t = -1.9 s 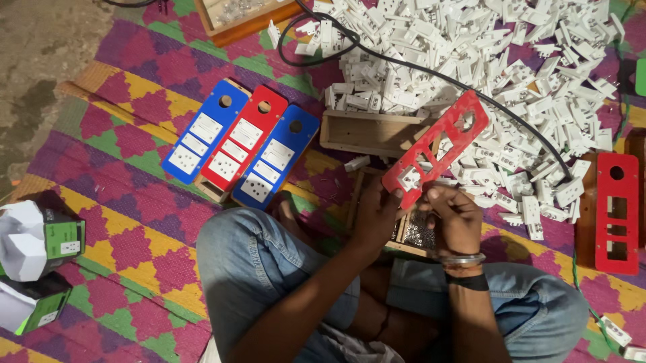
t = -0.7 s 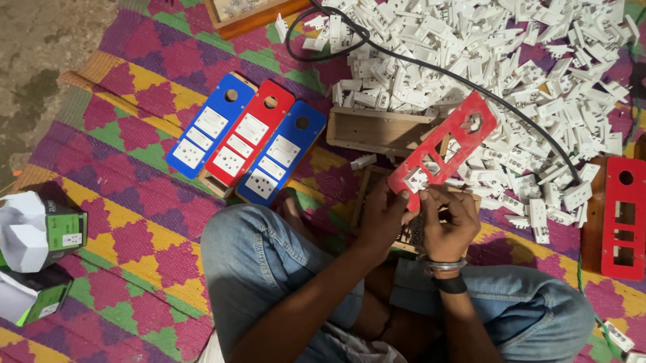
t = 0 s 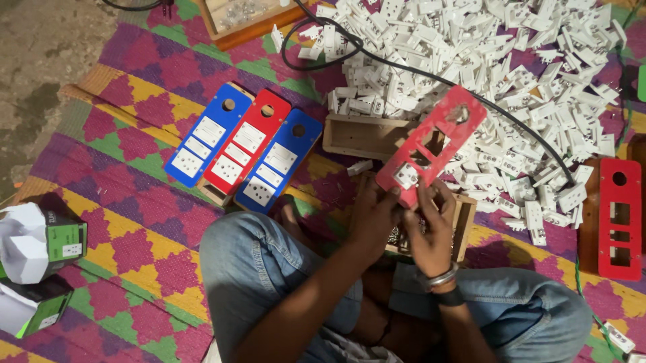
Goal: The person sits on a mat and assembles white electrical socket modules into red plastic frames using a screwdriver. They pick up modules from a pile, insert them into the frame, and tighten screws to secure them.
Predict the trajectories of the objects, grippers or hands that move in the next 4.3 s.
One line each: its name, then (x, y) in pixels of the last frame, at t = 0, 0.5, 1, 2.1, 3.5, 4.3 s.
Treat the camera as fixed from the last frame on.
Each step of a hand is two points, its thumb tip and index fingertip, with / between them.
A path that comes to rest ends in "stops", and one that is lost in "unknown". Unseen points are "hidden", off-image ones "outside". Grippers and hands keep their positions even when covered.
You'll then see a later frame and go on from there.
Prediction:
red plastic faceplate: (432, 146) (432, 142) (435, 149) (468, 181) (474, 181) (430, 156)
left hand: (397, 186)/(395, 177) (399, 187)/(396, 177) (399, 190)/(397, 177) (420, 211)/(424, 189) (423, 215)/(436, 191) (390, 200)/(374, 149)
right hand: (408, 215)/(419, 186) (413, 213)/(421, 189) (428, 216)/(426, 207) (443, 202)/(446, 192) (447, 199)/(463, 200) (428, 202)/(423, 202)

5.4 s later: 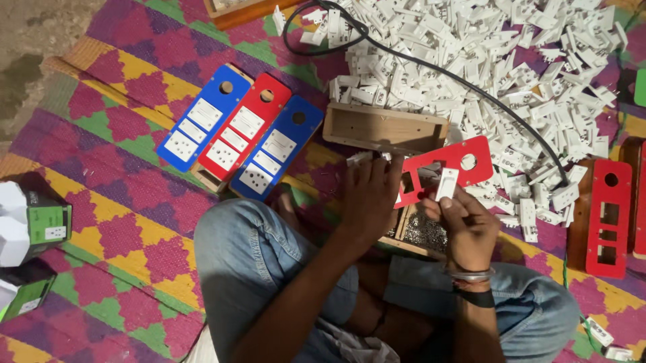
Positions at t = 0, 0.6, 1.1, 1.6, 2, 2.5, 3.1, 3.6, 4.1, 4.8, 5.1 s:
red plastic faceplate: (432, 173) (444, 197) (441, 190) (422, 160) (422, 165) (426, 175) (420, 164) (418, 167) (433, 185) (439, 201) (445, 192)
white switch module: (447, 185) (425, 206) (418, 196) (396, 171) (397, 174) (405, 182) (399, 173) (398, 176) (413, 190) (420, 205) (422, 197)
left hand: (393, 198)/(399, 153) (393, 216)/(416, 172) (391, 210)/(411, 165) (386, 195)/(383, 145) (383, 196)/(385, 148) (387, 200)/(394, 156) (386, 192)/(383, 148) (382, 192)/(386, 150) (395, 204)/(405, 162) (399, 212)/(418, 177) (405, 205)/(413, 168)
right hand: (446, 200)/(447, 185) (439, 207)/(421, 193) (421, 197)/(429, 185) (407, 214)/(409, 212) (385, 221)/(385, 212) (418, 202)/(416, 198) (401, 211)/(409, 210) (393, 224)/(393, 219) (433, 200)/(434, 196) (426, 196)/(429, 195) (449, 189)/(455, 198)

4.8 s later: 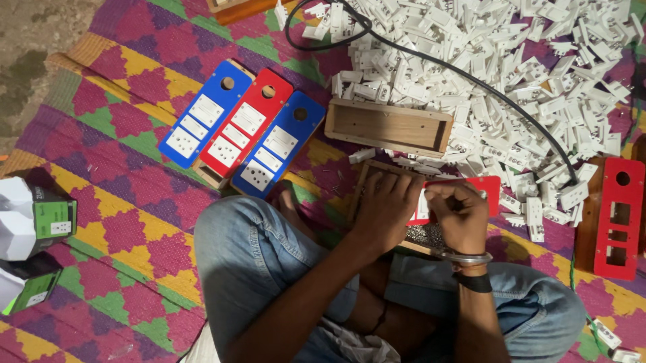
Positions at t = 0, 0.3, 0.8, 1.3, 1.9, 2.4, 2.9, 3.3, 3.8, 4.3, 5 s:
red plastic faceplate: (442, 200) (447, 190) (469, 182) (428, 130) (430, 141) (442, 155) (447, 162) (419, 151) (426, 151) (427, 151) (437, 165)
white switch module: (422, 204) (425, 196) (439, 192) (412, 154) (416, 161) (425, 172) (431, 180) (410, 165) (416, 167) (415, 166) (423, 179)
left hand: (401, 210)/(420, 175) (407, 203)/(415, 166) (433, 229)/(444, 203) (383, 160)/(392, 145) (382, 159)/(400, 156) (403, 174)/(410, 160) (410, 180)/(416, 169) (380, 160)/(408, 163) (386, 164)/(407, 165) (394, 167)/(396, 161) (411, 178)/(413, 169)
right hand: (429, 195)/(432, 193) (453, 188)/(459, 196) (489, 186)/(487, 193) (424, 219)/(427, 205) (412, 227)/(416, 221) (443, 198)/(442, 191) (443, 192)/(441, 187) (430, 203)/(427, 194) (445, 199)/(435, 184) (416, 224)/(417, 212) (436, 209)/(434, 202)

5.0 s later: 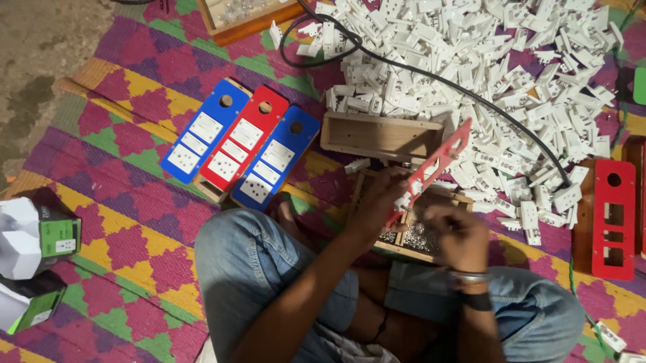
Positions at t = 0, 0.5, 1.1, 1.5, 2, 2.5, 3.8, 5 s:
red plastic faceplate: (429, 172) (452, 189) (450, 186) (454, 184) (459, 187) (398, 152) (414, 181) (423, 176)
white switch module: (416, 187) (432, 204) hidden hidden hidden (375, 170) (396, 189) (395, 186)
white switch module: hidden hidden hidden hidden hidden hidden (460, 194) (413, 178)
left hand: (404, 186)/(407, 177) (422, 201)/(427, 193) (433, 208)/(430, 198) (428, 208)/(429, 195) (437, 216)/(438, 196) (383, 187)/(359, 142) (383, 205)/(383, 161) (391, 206)/(385, 157)
right hand: (431, 215)/(428, 209) (447, 203)/(446, 197) (444, 201)/(443, 199) (442, 202)/(451, 200) (476, 198)/(473, 197) (463, 190)/(457, 187) (467, 203)/(473, 187) (489, 190)/(500, 163)

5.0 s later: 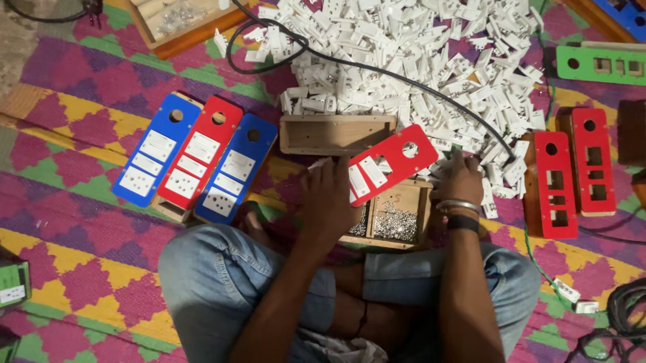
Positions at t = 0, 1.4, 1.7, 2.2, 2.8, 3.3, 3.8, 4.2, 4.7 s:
red plastic faceplate: (382, 168) (395, 191) (388, 186) (373, 159) (371, 167) (383, 177) (386, 179) (386, 173) (386, 171)
white switch module: (357, 182) (374, 197) (369, 193) (350, 173) (353, 178) (363, 186) (366, 188) (365, 184) (363, 182)
white switch module: (372, 171) (391, 193) (385, 188) (365, 164) (368, 169) (379, 179) (382, 181) (381, 177) (378, 175)
white switch module: hidden (406, 187) (396, 184) (375, 157) (378, 163) (389, 175) (393, 176) (391, 171) (389, 169)
left hand: (356, 201)/(343, 154) (362, 194)/(364, 167) (367, 206)/(361, 167) (353, 193)/(333, 150) (350, 190)/(339, 154) (354, 200)/(352, 158) (358, 205)/(355, 161) (365, 201)/(354, 160) (357, 198)/(348, 155)
right hand: (445, 173)/(452, 147) (398, 184)/(414, 174) (397, 190)/(407, 180) (351, 226)/(361, 219) (359, 222)/(359, 215) (399, 193)/(401, 188) (397, 191)/(402, 190) (402, 185)/(416, 189) (398, 183)/(401, 191)

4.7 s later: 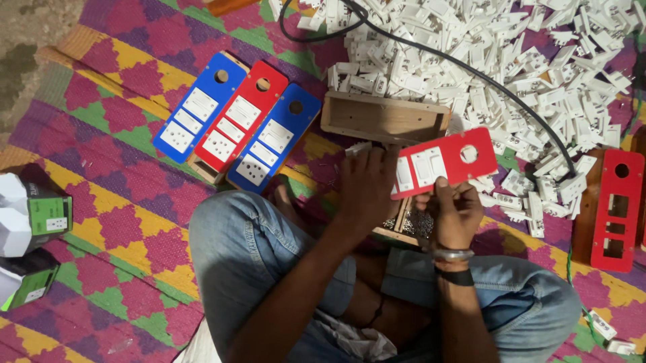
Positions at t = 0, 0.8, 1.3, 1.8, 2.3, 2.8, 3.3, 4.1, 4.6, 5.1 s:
red plastic faceplate: (431, 165) (416, 158) (423, 167) (428, 167) (423, 165) (426, 168) (424, 157) (435, 181) (437, 188) (434, 191)
white switch module: (404, 173) (394, 168) (402, 176) (405, 177) (402, 176) (404, 179) (398, 167) (412, 186) (416, 191) (416, 195)
white switch module: (422, 168) (411, 160) (418, 169) (421, 170) (416, 168) (420, 171) (416, 161) (430, 183) (435, 188) (435, 191)
white switch module: (435, 164) (423, 156) (430, 165) (434, 166) (429, 163) (431, 166) (429, 155) (443, 182) (448, 185) (448, 189)
left hand: (393, 189)/(394, 142) (389, 180)/(382, 138) (388, 192)/(391, 146) (402, 190)/(393, 149) (392, 193)/(386, 152) (399, 196)/(388, 152) (397, 182)/(387, 139) (403, 192)/(410, 154) (406, 184)/(414, 154) (400, 207)/(413, 162)
right hand: (441, 181)/(443, 190) (396, 208)/(398, 200) (428, 188)/(429, 184) (431, 184)/(432, 188) (431, 184)/(426, 189) (430, 182)/(426, 195) (379, 217)/(385, 202) (461, 180)/(458, 177) (464, 179)/(463, 177) (452, 177)/(462, 180)

